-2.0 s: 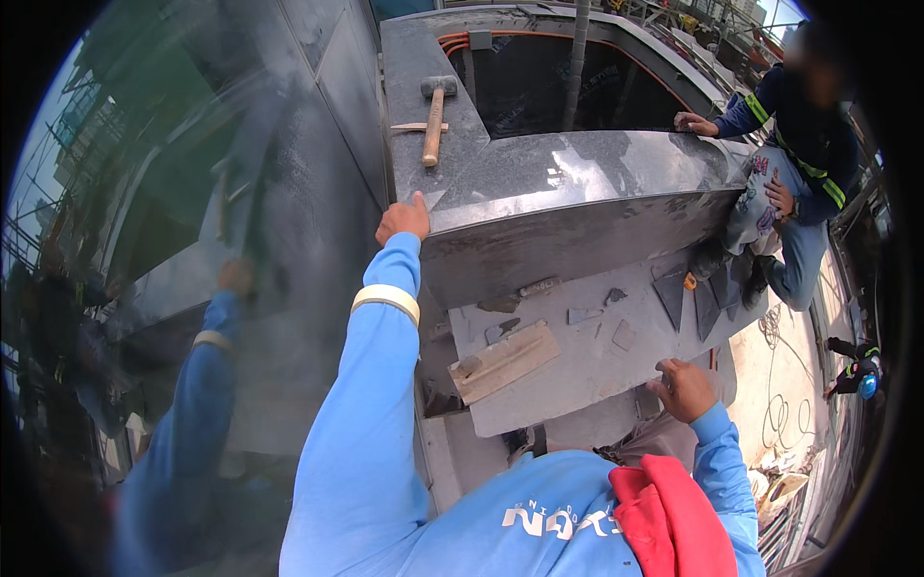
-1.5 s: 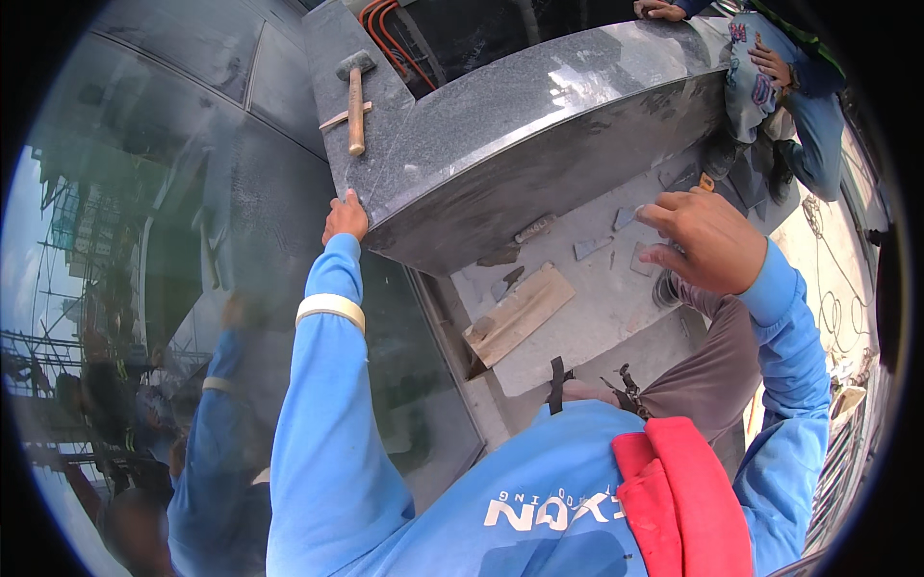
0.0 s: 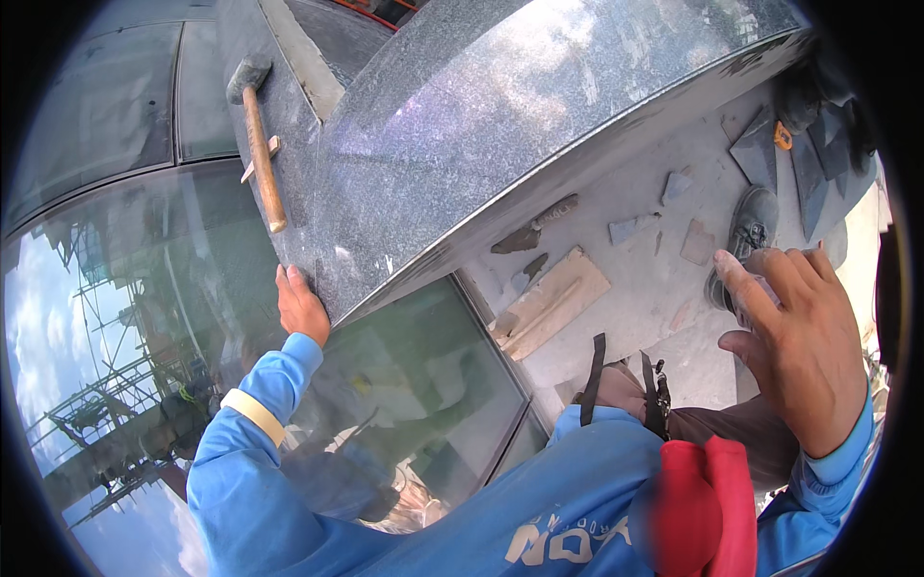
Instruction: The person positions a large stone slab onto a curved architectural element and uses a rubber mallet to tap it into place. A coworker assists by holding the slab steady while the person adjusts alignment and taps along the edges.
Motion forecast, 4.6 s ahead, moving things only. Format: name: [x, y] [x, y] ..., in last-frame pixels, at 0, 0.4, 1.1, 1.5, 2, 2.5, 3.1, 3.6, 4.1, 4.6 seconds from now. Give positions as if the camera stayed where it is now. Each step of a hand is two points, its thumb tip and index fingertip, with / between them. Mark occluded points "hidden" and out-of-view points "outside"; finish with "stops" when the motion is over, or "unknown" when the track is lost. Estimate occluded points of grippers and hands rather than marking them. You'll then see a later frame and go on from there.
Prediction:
rubber mallet with wooden handle: [258, 140] [258, 140] [258, 140] [258, 140] [258, 140] [302, 96] [360, 109] [343, 111] [342, 110] [333, 115]
left hand: [290, 270]/[281, 264] [290, 267]/[281, 261] [298, 265]/[284, 261] [301, 264]/[295, 264] [319, 280]/[309, 281] [340, 274]/[322, 276] [322, 259]/[337, 281] [326, 265]/[337, 281] stops
right hand: [737, 337]/[726, 257] [721, 332]/[714, 267] [704, 355]/[695, 291] [646, 301]/[615, 249] [246, 170]/[249, 140] [285, 108]/[283, 90] [340, 115]/[376, 127] [318, 118]/[367, 101] [311, 123]/[370, 93] [303, 124]/[364, 97]

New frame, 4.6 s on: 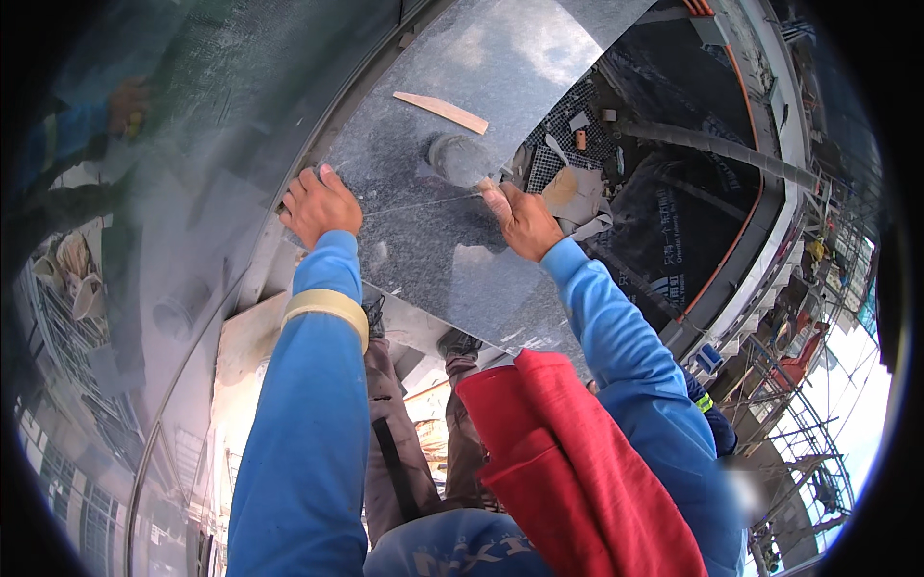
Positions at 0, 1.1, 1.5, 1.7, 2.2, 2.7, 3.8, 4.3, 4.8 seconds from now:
rubber mallet with wooden handle: [489, 192] [499, 186] [504, 184] [506, 181] [507, 184] [511, 189] [504, 184] [532, 169] [543, 109]
right hand: [488, 193]/[501, 207] [496, 184]/[507, 197] [501, 183]/[515, 204] [504, 182]/[513, 200] [503, 184]/[510, 201] [500, 184]/[509, 202] [502, 184]/[512, 205] [530, 164]/[524, 178] [542, 105]/[541, 127]

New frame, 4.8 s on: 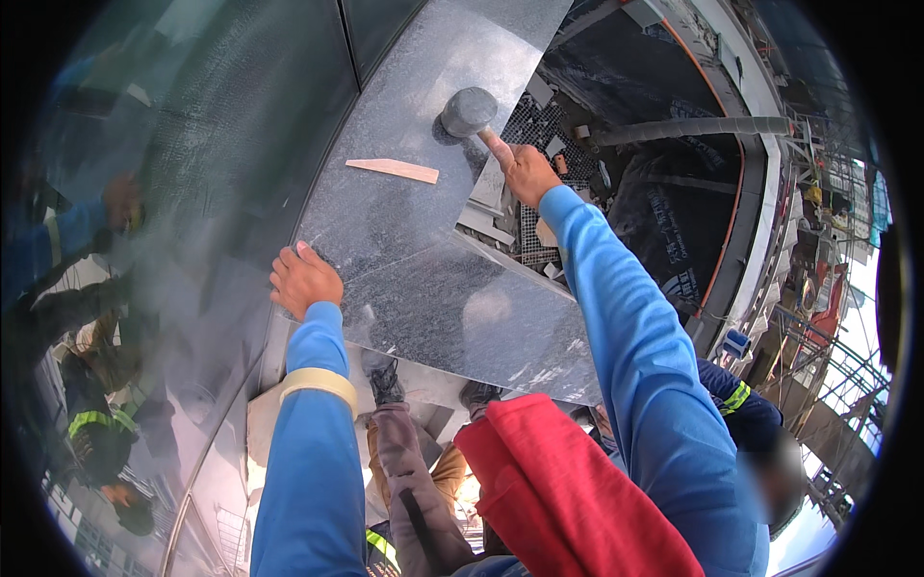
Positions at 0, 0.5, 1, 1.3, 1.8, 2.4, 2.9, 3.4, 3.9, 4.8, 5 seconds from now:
rubber mallet with wooden handle: [494, 143] [484, 143] [489, 132] [488, 126] [485, 136] [463, 148] [467, 141] [476, 126] [480, 150] [494, 103] [499, 107]
left hand: [303, 246]/[291, 253] [370, 158]/[318, 168] stops
right hand: [488, 139]/[499, 161] [482, 138]/[494, 176] [492, 125]/[499, 151] [493, 131]/[497, 157] [485, 138]/[493, 166] [471, 153]/[485, 174] [473, 143]/[487, 173] [481, 137]/[492, 165] [506, 197]/[518, 209] [518, 146]/[524, 176] [517, 145]/[525, 175]

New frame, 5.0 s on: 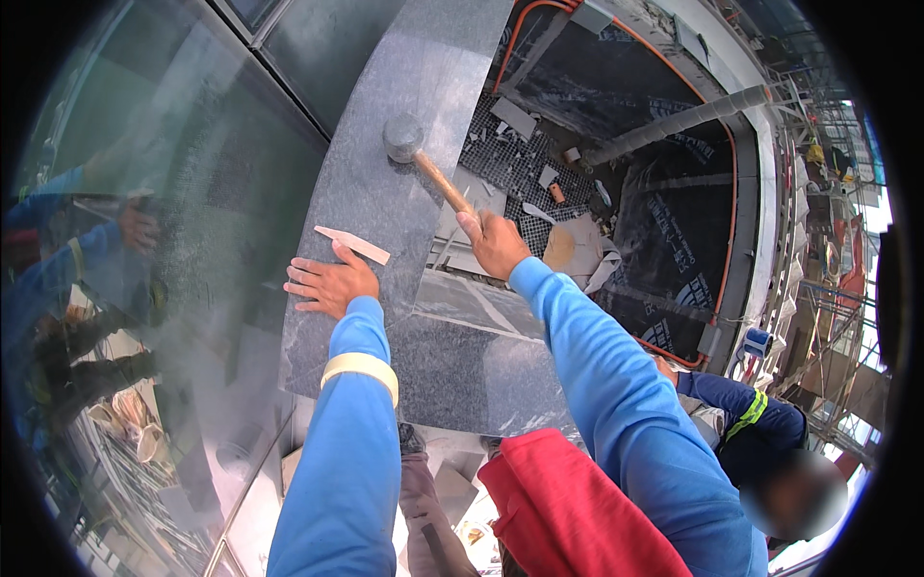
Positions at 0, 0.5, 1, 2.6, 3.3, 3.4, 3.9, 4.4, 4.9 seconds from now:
rubber mallet with wooden handle: [436, 176] [423, 174] [419, 193] [422, 166] [439, 139] [440, 134] [451, 120] [434, 196] [441, 198]
right hand: [457, 212]/[477, 235] [448, 208]/[467, 229] [446, 225]/[469, 251] [446, 218]/[462, 234] [458, 167]/[472, 195] [459, 162]/[471, 190] [468, 156]/[476, 190] [462, 236]/[482, 255] [463, 234]/[483, 254]

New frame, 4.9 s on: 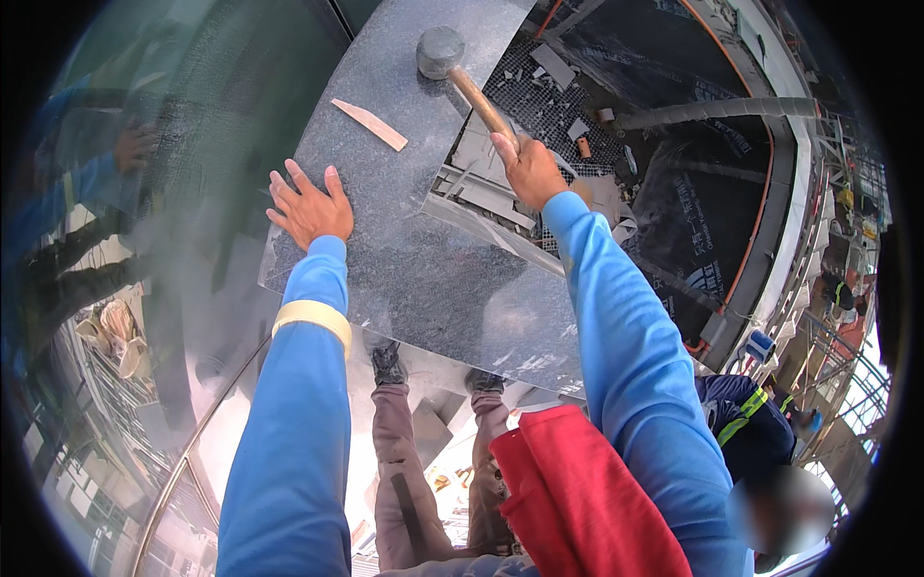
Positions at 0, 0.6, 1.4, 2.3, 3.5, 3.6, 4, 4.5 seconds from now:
rubber mallet with wooden handle: [474, 97] [418, 191] [414, 192] [420, 189] [409, 201] [420, 200] [418, 198] [421, 206]
left hand: [333, 169]/[291, 158] [311, 184]/[282, 171] [312, 181]/[286, 169] stops
right hand: [491, 136]/[508, 165] [454, 233]/[481, 232] [457, 229]/[491, 231] [463, 224]/[498, 234] [454, 242]/[485, 245] [457, 235]/[487, 240] [453, 236]/[483, 245] [454, 248]/[477, 259]

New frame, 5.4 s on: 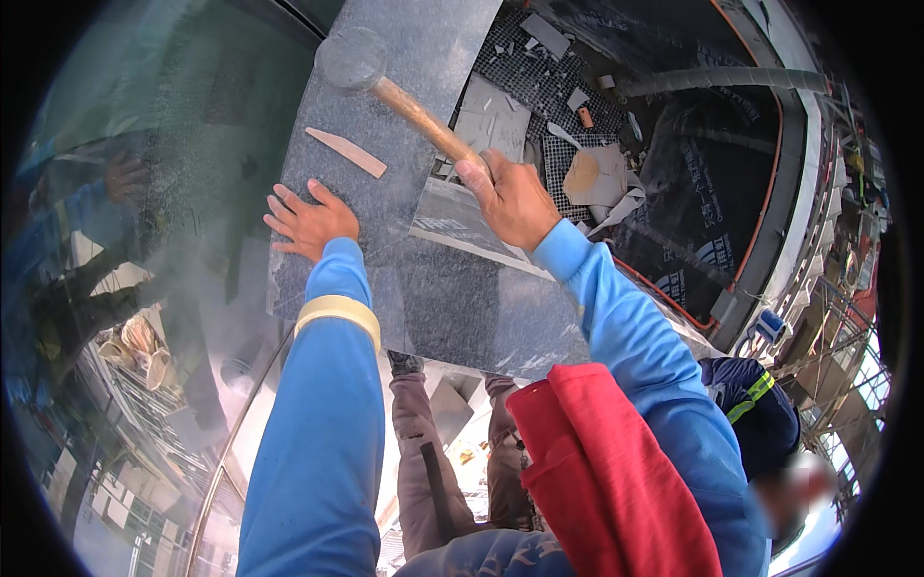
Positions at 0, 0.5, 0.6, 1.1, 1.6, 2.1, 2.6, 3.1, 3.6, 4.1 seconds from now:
rubber mallet with wooden handle: [409, 110] [415, 118] [409, 106] [393, 113] [380, 148] [393, 167] stops
long grey granite slab: [520, 317] [520, 317] [520, 317] [520, 317] [520, 317] [495, 320] [503, 324] [509, 336] [550, 318] [558, 317]
left hand: [311, 183]/[277, 188] [313, 183]/[277, 188] [313, 183]/[278, 187] [317, 179]/[279, 184] [303, 218]/[275, 210] [270, 260]/[282, 268] [267, 260]/[276, 263] [264, 261]/[271, 260] [249, 256]/[251, 258] [238, 248]/[239, 254]
right hand: [460, 169]/[484, 190] [463, 164]/[492, 188] [461, 162]/[487, 183] [446, 145]/[475, 140] [403, 156]/[437, 126] [483, 275]/[516, 237] [476, 281]/[516, 238] [469, 287]/[505, 247] [453, 283]/[484, 251] [447, 280]/[473, 253]

